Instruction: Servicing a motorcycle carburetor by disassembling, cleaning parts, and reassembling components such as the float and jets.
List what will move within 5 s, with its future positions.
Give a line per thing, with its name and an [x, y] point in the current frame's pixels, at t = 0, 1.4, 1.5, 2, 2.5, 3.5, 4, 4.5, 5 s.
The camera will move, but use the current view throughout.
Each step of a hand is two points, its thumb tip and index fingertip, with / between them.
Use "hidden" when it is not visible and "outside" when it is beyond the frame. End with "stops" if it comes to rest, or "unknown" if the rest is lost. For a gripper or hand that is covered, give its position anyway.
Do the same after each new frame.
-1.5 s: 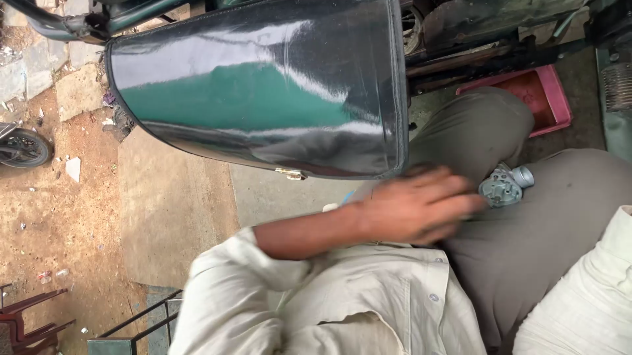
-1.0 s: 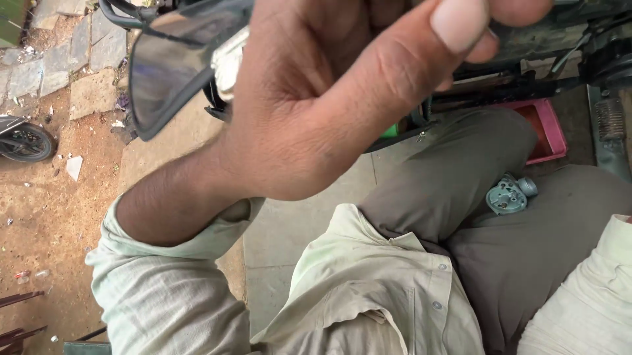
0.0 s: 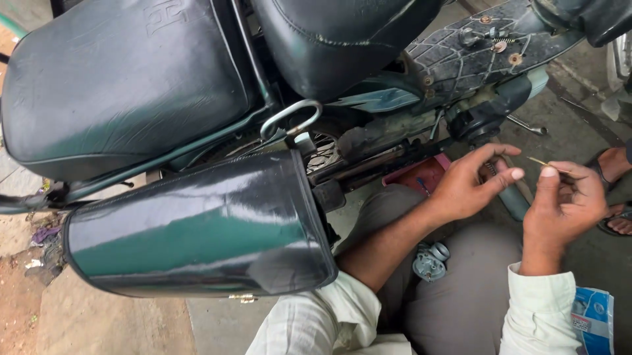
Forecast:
small brass jet tube: [541, 163] [519, 183] [518, 187] [514, 188] [512, 189] hidden hidden hidden hidden
left hand: [521, 175]/[520, 151] [529, 189]/[526, 174] [525, 190]/[531, 176] [523, 192]/[527, 180] [519, 193]/[521, 182] outside [452, 265]/[460, 215] [424, 278]/[435, 227] [425, 258]/[436, 227]
right hand: [549, 172]/[551, 175] [517, 184]/[515, 179] [516, 186]/[515, 180] [511, 185]/[509, 179] [507, 186]/[505, 180] [470, 281]/[476, 276] [525, 293]/[530, 285] unknown

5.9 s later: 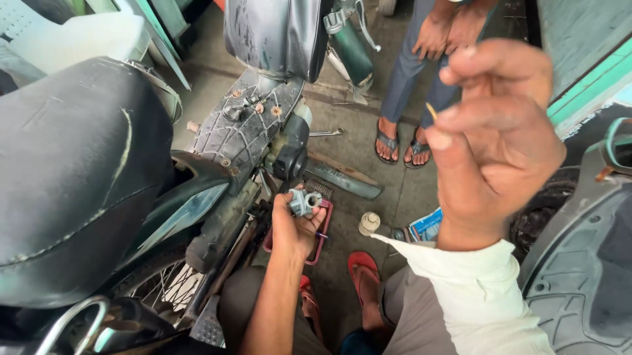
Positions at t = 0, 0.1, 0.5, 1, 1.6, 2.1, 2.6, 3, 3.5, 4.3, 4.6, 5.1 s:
grey metal carburetor body: [303, 202] [305, 204] [302, 207] [301, 207] [300, 197] [303, 187] [302, 181] [302, 182] [297, 186] [299, 186] [298, 187] [331, 205]
small brass jet tube: [433, 112] [430, 117] [435, 114] [430, 114] hidden hidden hidden hidden hidden [474, 123] [471, 123] [484, 112]
left hand: [290, 197]/[303, 189] [290, 196]/[303, 186] [286, 197]/[299, 188] [285, 197]/[298, 186] [278, 187]/[295, 177] [280, 184]/[302, 166] [289, 187]/[292, 165] [314, 197]/[289, 167] [315, 201]/[286, 169] [316, 200]/[287, 172] [315, 201]/[286, 174] [349, 223]/[313, 185]
right hand: [422, 126]/[441, 116] [422, 132]/[439, 126] [421, 128]/[442, 120] [417, 128]/[438, 116] [401, 188]/[404, 189] unknown

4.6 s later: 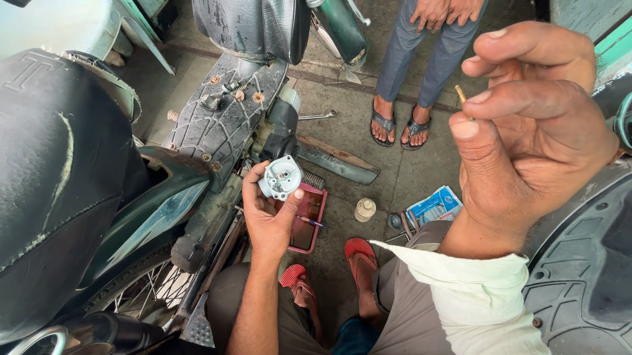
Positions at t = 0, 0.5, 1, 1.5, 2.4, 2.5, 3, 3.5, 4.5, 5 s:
grey metal carburetor body: [281, 178] [315, 196] [304, 189] [294, 182] [292, 182] [291, 181] [298, 173] [296, 181] [302, 189] [300, 189]
small brass jet tube: [462, 98] [478, 84] [453, 114] [318, 176] [304, 189] [305, 188] hidden hidden hidden hidden
left hand: [302, 192]/[268, 164] [336, 215]/[294, 176] [377, 334]/[350, 331] [319, 194]/[277, 171] [311, 192]/[273, 178] [309, 192]/[272, 178] [313, 195]/[292, 167] [266, 177]/[298, 164] [275, 177]/[303, 170] [272, 178]/[300, 171]
right hand: [443, 112]/[479, 101] [442, 111]/[468, 106] [438, 124]/[461, 120] [328, 176]/[326, 165] [313, 193]/[306, 179] [316, 194]/[308, 180] [319, 176]/[316, 179] [313, 183]/[314, 181] [312, 182]/[315, 177] [313, 190]/[313, 181]

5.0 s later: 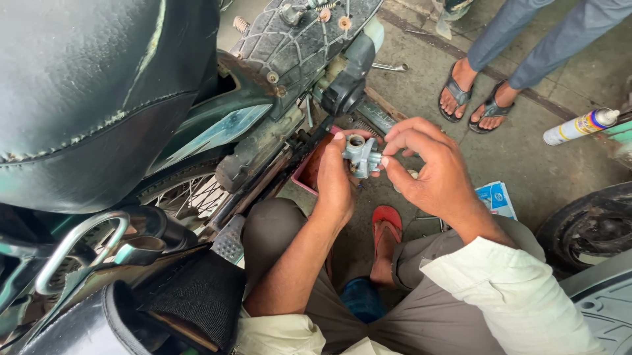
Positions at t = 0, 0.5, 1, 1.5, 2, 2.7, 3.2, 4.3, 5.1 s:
grey metal carburetor body: [361, 156] [364, 156] [367, 158] [342, 146] [353, 143] [331, 137] [308, 142] [287, 145] [283, 150]
small brass jet tube: hidden hidden hidden [343, 149] [353, 145] [340, 144] [328, 142] [306, 150] [303, 158]
teal-handled screwdriver: hidden hidden hidden hidden hidden [549, 241] [366, 235] [406, 213] [404, 209]
left hand: [336, 135]/[367, 136] [339, 134]/[370, 136] [351, 132]/[376, 136] [322, 135]/[353, 137] [333, 128]/[361, 134] [297, 112]/[335, 114] [271, 126]/[310, 121] [245, 124]/[290, 119] [246, 130]/[283, 122]
right hand: [386, 162]/[390, 152] [392, 161]/[396, 154] [404, 162]/[415, 158] [549, 237]/[539, 236] [476, 277]/[481, 271] [540, 250]/[542, 224] [375, 249]/[364, 224] [413, 241]/[414, 210] [418, 224]/[421, 200]

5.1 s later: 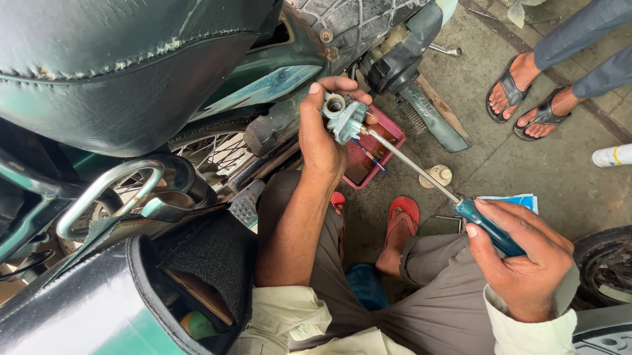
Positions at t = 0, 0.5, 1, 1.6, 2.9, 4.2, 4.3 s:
teal-handled screwdriver: [462, 204] [460, 205] [458, 203] [475, 192] stops
left hand: [312, 87]/[351, 87] [310, 85]/[353, 88] [316, 88]/[355, 90] [319, 91]/[356, 92] stops
right hand: [473, 223]/[485, 199] [473, 223]/[482, 199] [473, 230]/[482, 205] [519, 223]/[552, 185] [525, 226]/[556, 194] [526, 224]/[564, 187] [509, 217]/[556, 194]

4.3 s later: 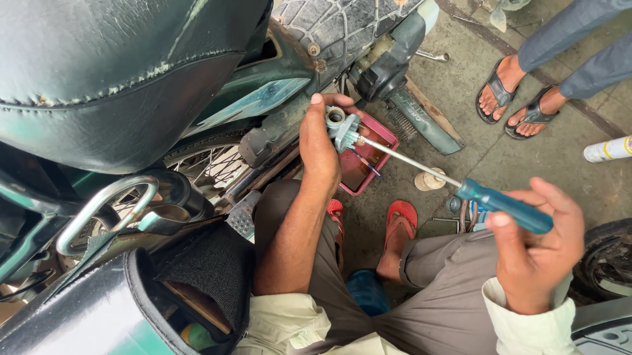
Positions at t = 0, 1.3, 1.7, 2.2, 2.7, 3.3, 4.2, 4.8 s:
teal-handled screwdriver: [464, 187] [429, 215] [429, 215] [433, 207] [437, 203] [437, 207] stops
left hand: [312, 97]/[347, 102] [332, 98]/[348, 122] [333, 96]/[348, 121] [314, 88]/[342, 105] stops
right hand: [496, 213]/[540, 189] [437, 232]/[441, 207] [438, 232]/[439, 207] [450, 223]/[449, 201] [452, 226]/[457, 203] [452, 227]/[457, 205] [457, 231]/[462, 209] [458, 231]/[462, 209]

